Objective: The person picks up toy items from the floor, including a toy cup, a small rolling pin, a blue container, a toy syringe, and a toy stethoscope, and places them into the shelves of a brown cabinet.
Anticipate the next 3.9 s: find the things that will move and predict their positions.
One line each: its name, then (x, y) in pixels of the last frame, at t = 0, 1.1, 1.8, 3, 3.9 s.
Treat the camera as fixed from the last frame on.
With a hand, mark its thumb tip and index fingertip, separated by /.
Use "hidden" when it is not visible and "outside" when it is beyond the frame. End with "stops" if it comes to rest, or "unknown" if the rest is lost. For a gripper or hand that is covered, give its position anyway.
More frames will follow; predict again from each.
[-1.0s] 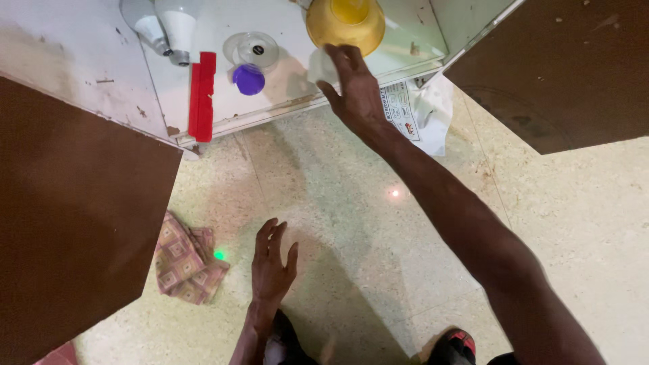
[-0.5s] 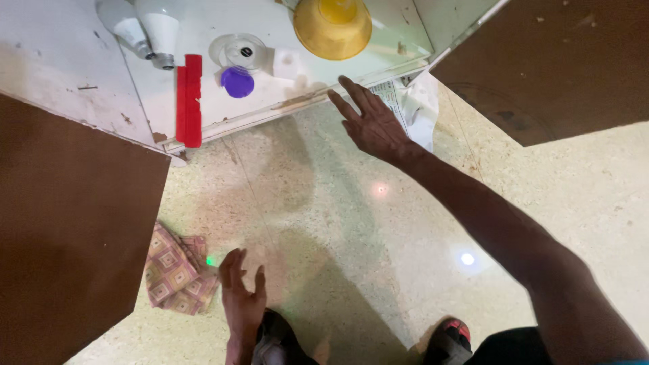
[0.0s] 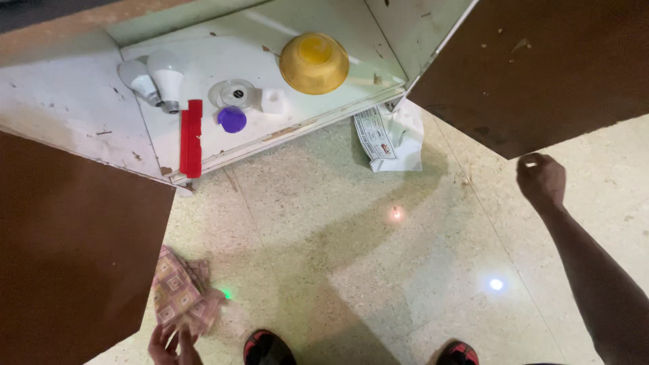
brown and pale pink cabinet door with hasp: (73, 248) (54, 283) (107, 128) (172, 120) (202, 130)
brown and pale pink cabinet door with staple: (537, 71) (528, 111) (563, 56) (438, 47) (438, 47)
metal hasp latch: hidden hidden (299, 216) (299, 216) (339, 68)
left hand: (183, 327)/(159, 324) (166, 352)/(168, 334) (316, 232)/(254, 232) (323, 180)/(299, 154) (348, 239)/(335, 206)
right hand: (524, 163)/(525, 160) (605, 180)/(602, 169) (456, 196)/(470, 162) (377, 105)/(391, 66) (384, 55)/(386, 53)

